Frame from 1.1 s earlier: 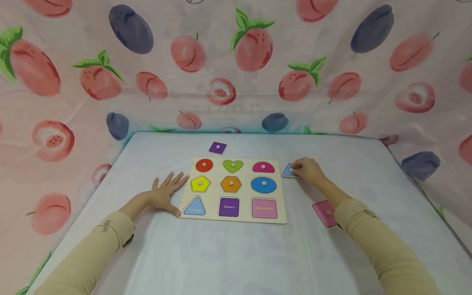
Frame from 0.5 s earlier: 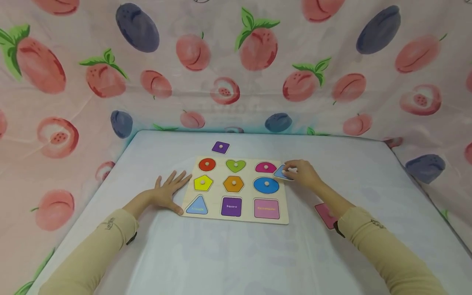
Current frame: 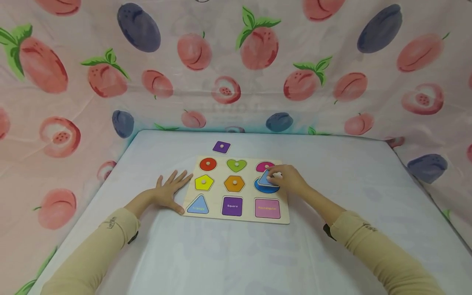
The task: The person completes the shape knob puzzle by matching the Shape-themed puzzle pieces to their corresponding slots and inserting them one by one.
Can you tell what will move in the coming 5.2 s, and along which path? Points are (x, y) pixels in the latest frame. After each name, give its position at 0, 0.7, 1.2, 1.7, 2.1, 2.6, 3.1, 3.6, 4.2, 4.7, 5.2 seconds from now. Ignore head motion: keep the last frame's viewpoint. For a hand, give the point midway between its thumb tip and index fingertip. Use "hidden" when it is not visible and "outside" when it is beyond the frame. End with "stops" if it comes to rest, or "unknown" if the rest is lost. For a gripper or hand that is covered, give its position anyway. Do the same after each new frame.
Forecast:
light blue triangle puzzle piece: (267, 179) (239, 190) (217, 200) (203, 202) (199, 204) stops
right hand: (269, 179) (240, 190) (218, 198) (206, 201) (201, 203) (198, 203) (199, 203) (200, 206) (199, 204) (199, 204) (203, 200)

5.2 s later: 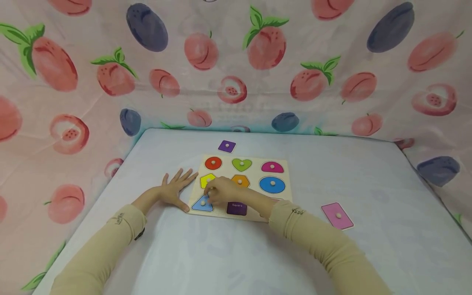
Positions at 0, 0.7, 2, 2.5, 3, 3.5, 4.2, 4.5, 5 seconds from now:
purple square puzzle piece: (226, 147) (226, 147) (226, 147) (225, 147) (227, 147) (226, 145) (231, 145) (233, 143) (236, 142)
right hand: (207, 200) (224, 169) (232, 144) (227, 145) (227, 146) (228, 144) (232, 142) (235, 141) (238, 140)

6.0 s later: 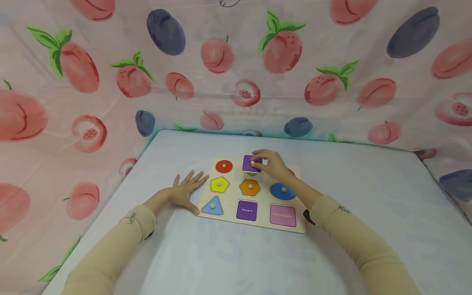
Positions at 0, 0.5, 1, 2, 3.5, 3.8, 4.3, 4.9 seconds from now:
purple square puzzle piece: (252, 164) (251, 180) (249, 192) (247, 207) stops
right hand: (253, 162) (252, 179) (248, 190) (247, 207) (247, 209) (246, 209) (251, 207) (264, 204)

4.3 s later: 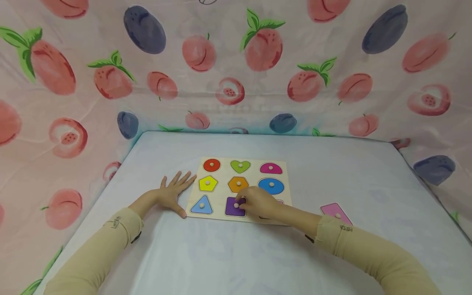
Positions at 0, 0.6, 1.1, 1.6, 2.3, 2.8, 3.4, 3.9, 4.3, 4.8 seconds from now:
pink rectangle puzzle piece: (336, 216) (336, 216) (336, 216) (336, 216) (336, 216) (336, 216) (336, 217) (337, 216) (333, 214) (323, 206)
right hand: (239, 205) (251, 201) (263, 204) (292, 199) (319, 204) (332, 211) (335, 216) (335, 216) (331, 214) (321, 208)

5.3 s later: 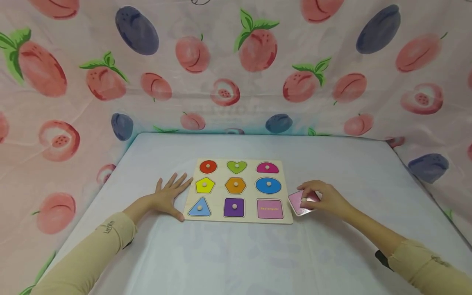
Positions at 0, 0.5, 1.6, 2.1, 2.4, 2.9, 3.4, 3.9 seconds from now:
pink rectangle puzzle piece: (304, 201) (284, 201) (269, 207) stops
right hand: (302, 203) (281, 200) (268, 208) stops

